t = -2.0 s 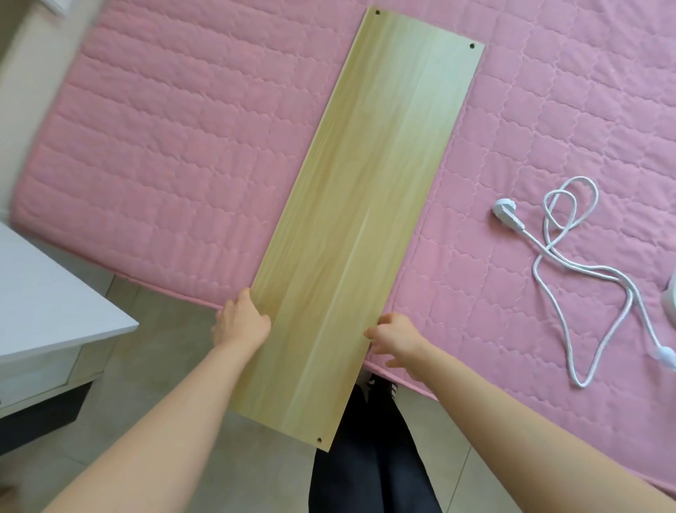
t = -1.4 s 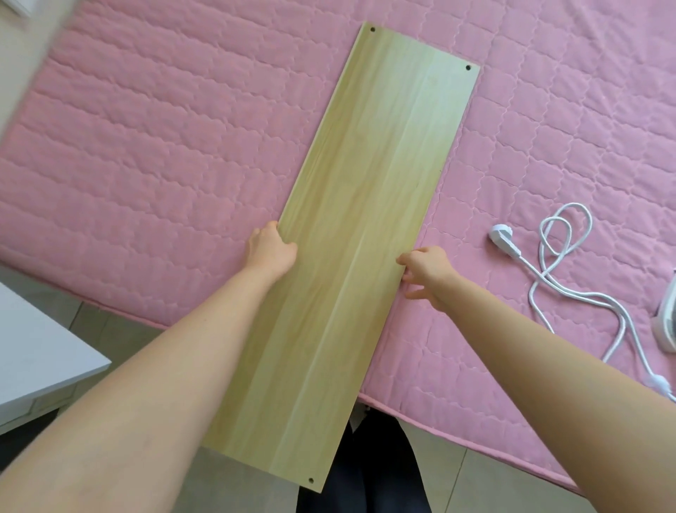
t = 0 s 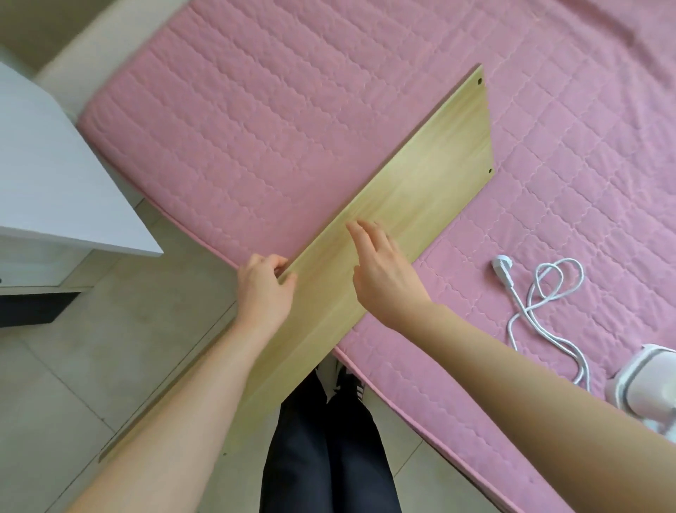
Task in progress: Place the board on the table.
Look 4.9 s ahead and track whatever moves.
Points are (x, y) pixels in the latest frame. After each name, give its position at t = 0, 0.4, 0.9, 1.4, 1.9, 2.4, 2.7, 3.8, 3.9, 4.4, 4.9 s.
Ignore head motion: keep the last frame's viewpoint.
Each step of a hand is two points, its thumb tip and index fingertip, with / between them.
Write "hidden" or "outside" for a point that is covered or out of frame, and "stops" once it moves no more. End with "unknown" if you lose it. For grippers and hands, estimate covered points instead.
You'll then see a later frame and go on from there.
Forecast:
long wooden board: (336, 273) (344, 310) (345, 331) (289, 422) outside hidden hidden hidden hidden hidden hidden
left hand: (292, 273)/(288, 264) (316, 321)/(318, 290) (317, 352)/(329, 317) (228, 469)/(228, 436) outside unknown
right hand: (371, 265)/(353, 219) (392, 300)/(353, 274) (411, 302)/(381, 303) (375, 392)/(338, 390) outside unknown

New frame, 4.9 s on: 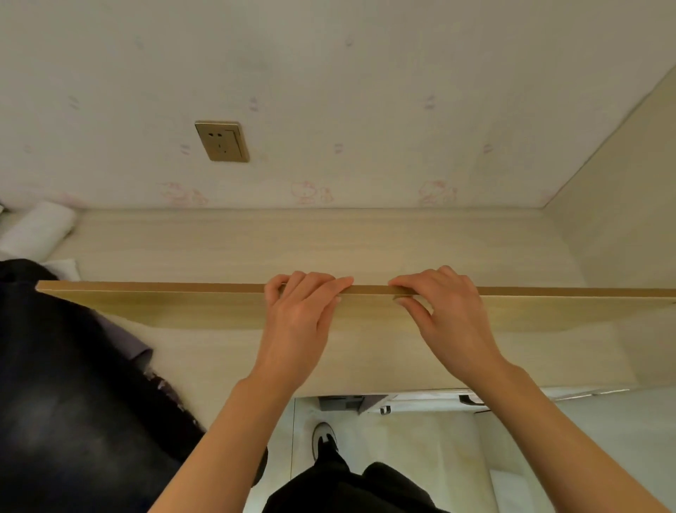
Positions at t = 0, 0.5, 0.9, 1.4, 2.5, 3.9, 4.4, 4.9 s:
long wooden board: (370, 305) (371, 298) (374, 297) (369, 282) (357, 291) (352, 296) (343, 290) (327, 302)
left hand: (332, 291)/(347, 278) (338, 286)/(353, 272) (339, 286)/(351, 274) (335, 274)/(339, 242) (326, 286)/(320, 262) (308, 336)/(293, 315) (294, 332)/(282, 305) (298, 334)/(281, 315)
right hand: (401, 297)/(393, 283) (399, 287)/(389, 275) (397, 287)/(387, 276) (385, 250)/(374, 242) (356, 272)/(360, 250) (395, 330)/(403, 308) (383, 326)/(391, 295) (398, 326)/(404, 298)

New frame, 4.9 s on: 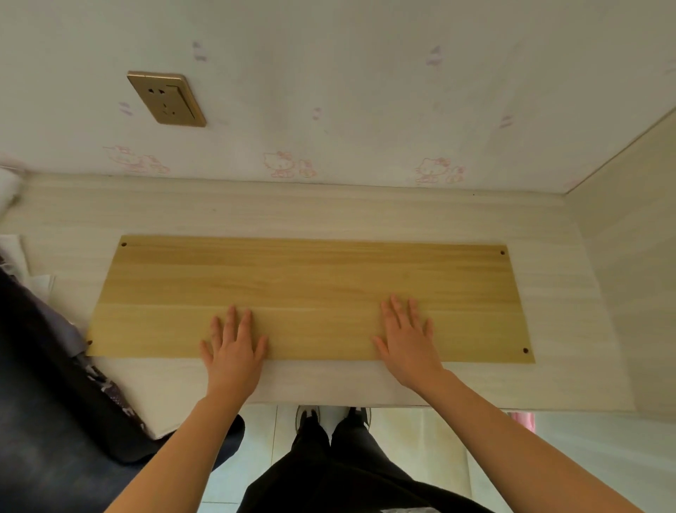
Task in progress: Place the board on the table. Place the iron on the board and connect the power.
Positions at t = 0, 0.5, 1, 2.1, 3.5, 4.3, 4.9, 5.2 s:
left hand: (262, 335)/(246, 311) (280, 384)/(290, 363) (323, 493)/(340, 472) outside outside outside outside outside
right hand: (374, 333)/(386, 300) (373, 404)/(389, 374) outside outside outside outside outside outside

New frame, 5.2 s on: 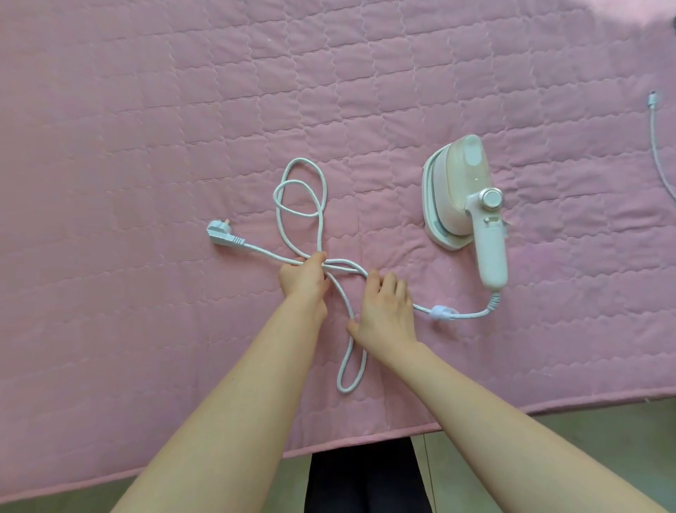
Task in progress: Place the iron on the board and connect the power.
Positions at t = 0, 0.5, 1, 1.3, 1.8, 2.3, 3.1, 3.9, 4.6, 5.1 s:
small cream handheld iron: (475, 197) (475, 197) (475, 197) (475, 197) (472, 194) (473, 189) (523, 206) outside hidden hidden
white oval iron rest base: (435, 204) (435, 204) (435, 204) (435, 204) (435, 204) (434, 200) (431, 228) outside hidden hidden
white power cord with plug: (327, 264) (322, 281) (359, 273) (381, 254) (404, 252) (421, 255) (410, 288) outside hidden hidden
left hand: (326, 258)/(318, 261) (325, 252)/(324, 256) (346, 228)/(345, 237) (373, 209)/(372, 214) (413, 193)/(420, 213) (426, 195)/(428, 203) (407, 243)/(414, 241) outside unknown
right hand: (352, 324)/(374, 280) (378, 330)/(364, 316) (401, 311)/(402, 290) (508, 256)/(505, 241) (466, 230)/(479, 232) (458, 228)/(477, 226) (559, 271)/(571, 264) unknown

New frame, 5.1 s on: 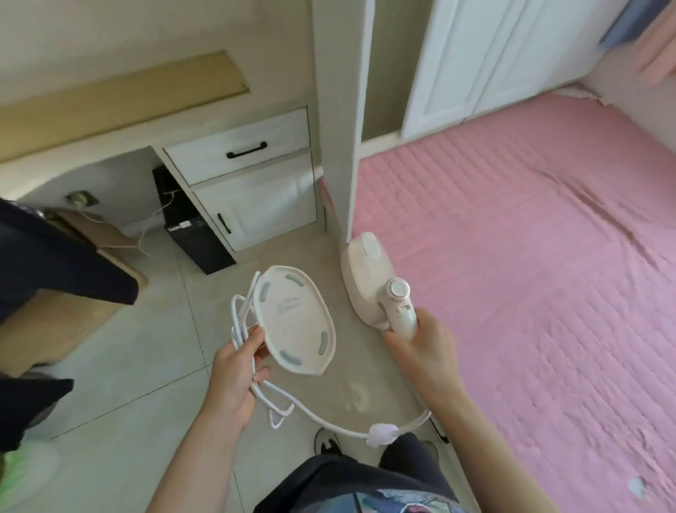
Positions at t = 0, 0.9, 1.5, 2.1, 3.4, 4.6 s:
small cream handheld iron: (380, 286) (243, 133) (190, 68) (176, 41) (216, 46) (192, 79)
white oval iron rest base: (295, 319) (165, 163) (90, 68) (83, 34) (185, 74) (169, 74)
white power cord with plug: (255, 376) (144, 210) (76, 109) (53, 52) (157, 81) (95, 69)
left hand: (266, 332)/(269, 332) (139, 174)/(148, 175) (66, 77)/(73, 76) (62, 38)/(66, 37) (167, 76)/(170, 82) (96, 51)/(102, 51)
right hand: (390, 335)/(402, 337) (253, 151)/(261, 150) (183, 75)/(192, 76) (164, 43)/(169, 41) (208, 41)/(211, 37) (177, 70)/(183, 68)

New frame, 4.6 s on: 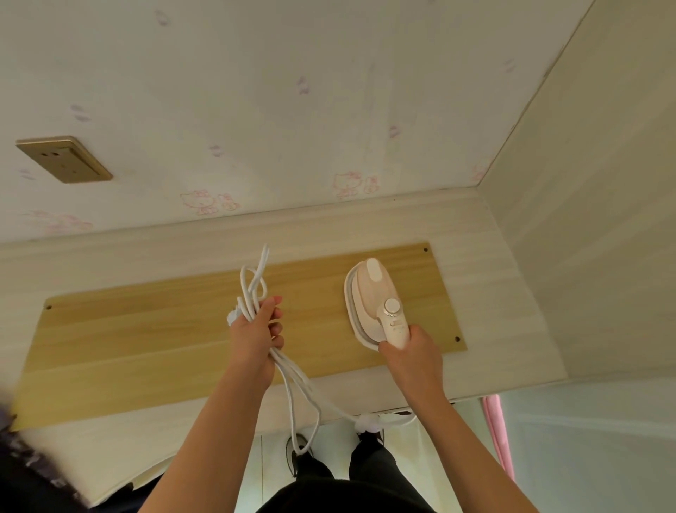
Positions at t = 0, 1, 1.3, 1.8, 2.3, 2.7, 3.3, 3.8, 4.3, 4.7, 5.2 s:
white power cord with plug: (266, 338) (230, 334) (214, 333) (190, 345) (178, 338) (156, 311) (63, 354) (54, 300) (75, 269) (101, 259) (108, 255)
left hand: (273, 300)/(281, 300) (219, 288)/(246, 289) (186, 295)/(226, 289) (44, 318)/(89, 303) outside/(22, 317) outside outside (39, 314)/(51, 303) outside (39, 188)/(31, 175) (56, 190)/(51, 175)
right hand: (383, 345)/(393, 342) (315, 314)/(315, 293) (221, 330)/(215, 330) (264, 300)/(248, 303) (275, 311)/(272, 324) (263, 288)/(263, 289) (40, 255)/(40, 273) (27, 241)/(23, 238) (29, 206)/(26, 204) (56, 187)/(55, 178) (59, 187)/(58, 173)

